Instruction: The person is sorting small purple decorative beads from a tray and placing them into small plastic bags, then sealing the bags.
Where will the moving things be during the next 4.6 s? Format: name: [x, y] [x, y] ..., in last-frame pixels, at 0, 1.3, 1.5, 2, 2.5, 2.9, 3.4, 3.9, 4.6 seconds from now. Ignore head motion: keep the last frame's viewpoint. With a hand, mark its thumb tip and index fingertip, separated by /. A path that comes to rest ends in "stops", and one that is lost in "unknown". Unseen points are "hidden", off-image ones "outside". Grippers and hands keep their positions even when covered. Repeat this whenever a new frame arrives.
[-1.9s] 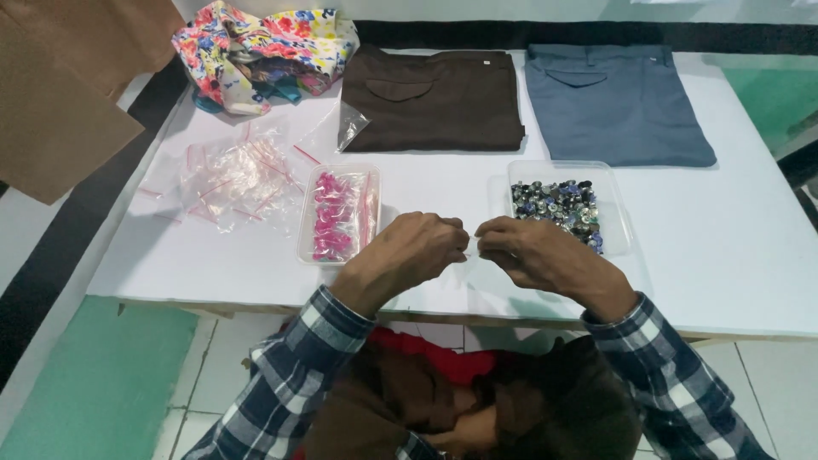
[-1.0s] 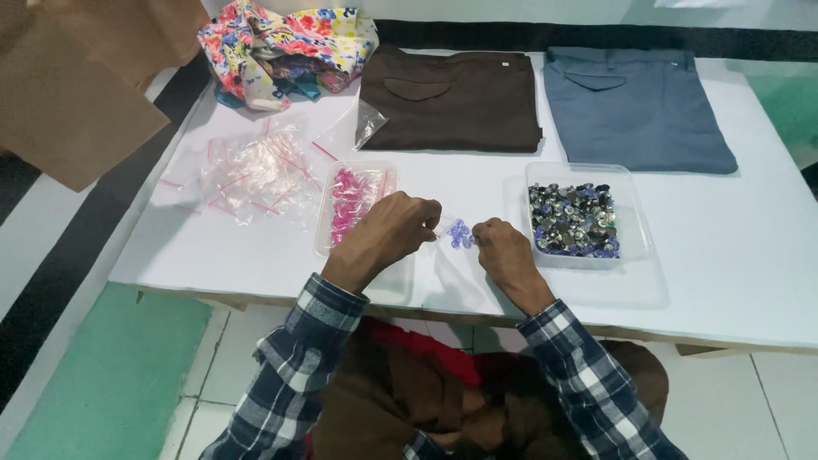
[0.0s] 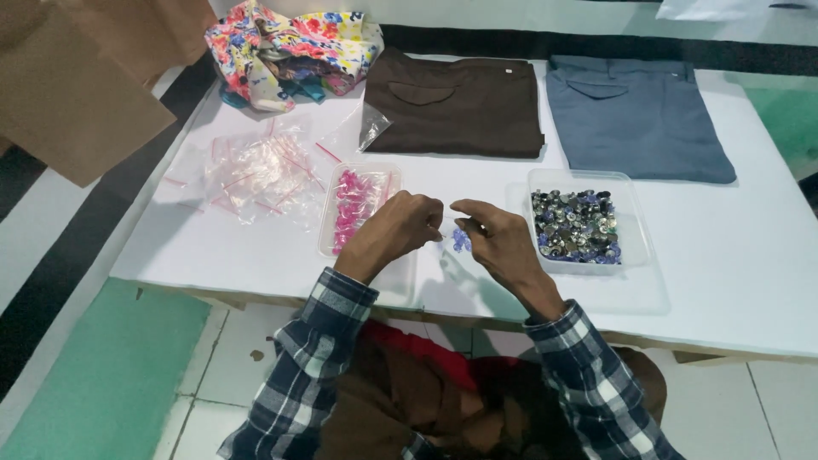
small clear zip bag: [445, 231] [444, 230] [439, 230] [429, 229] [438, 227] [432, 226] [440, 231] [424, 229] [430, 231]
small bunch of purple beads: [460, 239] [460, 239] [460, 239] [460, 239] [460, 239] [460, 239] [460, 239] [460, 239] [426, 233]
left hand: [435, 238]/[437, 232] [435, 236]/[435, 229] [433, 235]/[432, 229] [421, 235]/[420, 228] [428, 235]/[428, 226] [419, 232]/[420, 224] [428, 234]/[429, 227] [413, 230]/[414, 223] [419, 234]/[419, 227]
right hand: [461, 224]/[453, 209] [450, 222]/[447, 208] [454, 220]/[451, 206] [468, 236]/[456, 228] [441, 221]/[437, 201] [459, 242]/[449, 233] [460, 221]/[457, 205] [446, 237]/[442, 219] [438, 219]/[432, 203]

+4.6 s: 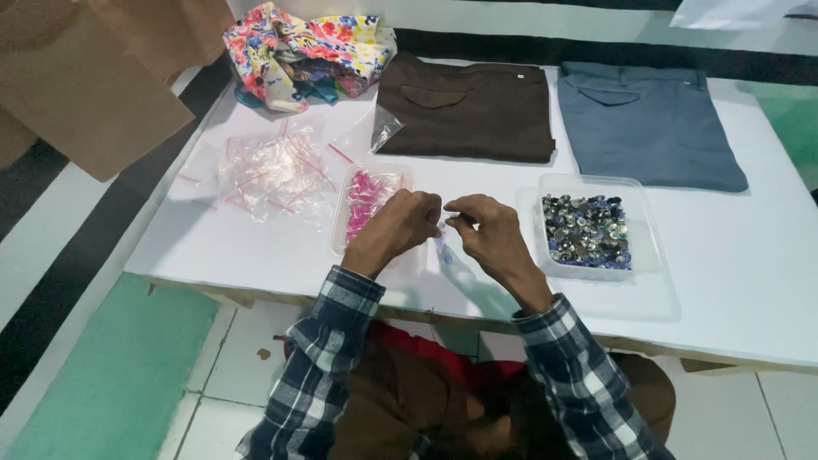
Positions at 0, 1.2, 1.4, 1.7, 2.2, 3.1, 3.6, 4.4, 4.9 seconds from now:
small clear zip bag: [442, 233] [445, 232] [455, 227] [476, 233] [480, 246] [478, 253] [468, 246] [378, 175] [376, 192]
small bunch of purple beads: [441, 234] hidden hidden [470, 249] [481, 259] [477, 263] [461, 261] [394, 177] [385, 192]
left hand: [431, 236]/[431, 229] [439, 233]/[438, 228] [456, 238]/[465, 211] [482, 243]/[483, 213] [489, 241]/[480, 227] [491, 247]/[487, 238] [469, 232]/[467, 225] [356, 177]/[352, 182] [369, 180]/[367, 172]
right hand: [451, 221]/[446, 205] [453, 244]/[447, 223] [468, 236]/[466, 229] [494, 241]/[491, 225] [498, 235]/[497, 227] [490, 245]/[488, 241] [467, 259]/[486, 211] [398, 177]/[406, 166] [382, 205]/[393, 185]

